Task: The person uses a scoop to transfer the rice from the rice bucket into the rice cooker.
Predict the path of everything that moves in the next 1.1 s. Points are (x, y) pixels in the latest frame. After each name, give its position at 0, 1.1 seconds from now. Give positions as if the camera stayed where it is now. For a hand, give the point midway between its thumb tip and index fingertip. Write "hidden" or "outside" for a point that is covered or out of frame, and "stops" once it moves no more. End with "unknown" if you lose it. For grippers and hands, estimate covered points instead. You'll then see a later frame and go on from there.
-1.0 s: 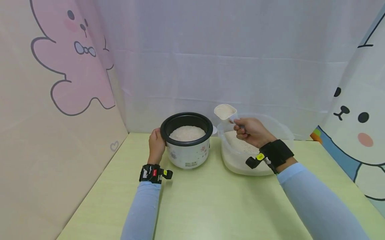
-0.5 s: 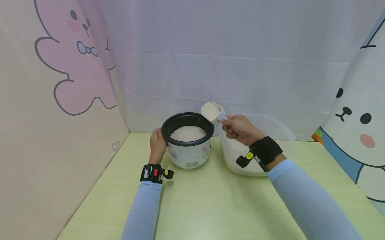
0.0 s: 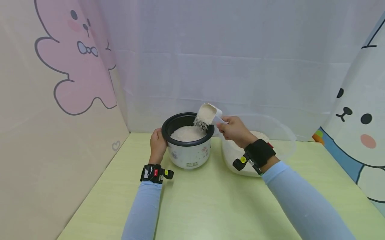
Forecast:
right hand: (217, 120) (208, 127)

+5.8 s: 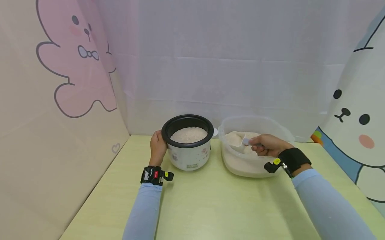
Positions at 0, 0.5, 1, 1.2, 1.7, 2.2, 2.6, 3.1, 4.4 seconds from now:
white plastic rice scoop: (240, 142) (246, 131) (245, 118) (235, 115) (214, 116) (209, 116) (202, 116) (196, 119) (196, 120)
right hand: (247, 143) (253, 134) (249, 122) (240, 120) (219, 121) (211, 124) (205, 124) (201, 127) (205, 131)

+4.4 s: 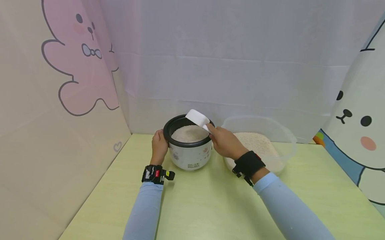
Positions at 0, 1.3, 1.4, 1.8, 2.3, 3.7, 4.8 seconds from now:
white plastic rice scoop: (199, 119) (203, 121) (204, 117) (224, 113) (229, 140) (219, 169) (219, 169)
right hand: (208, 131) (210, 133) (212, 131) (223, 128) (222, 155) (218, 181) (223, 178)

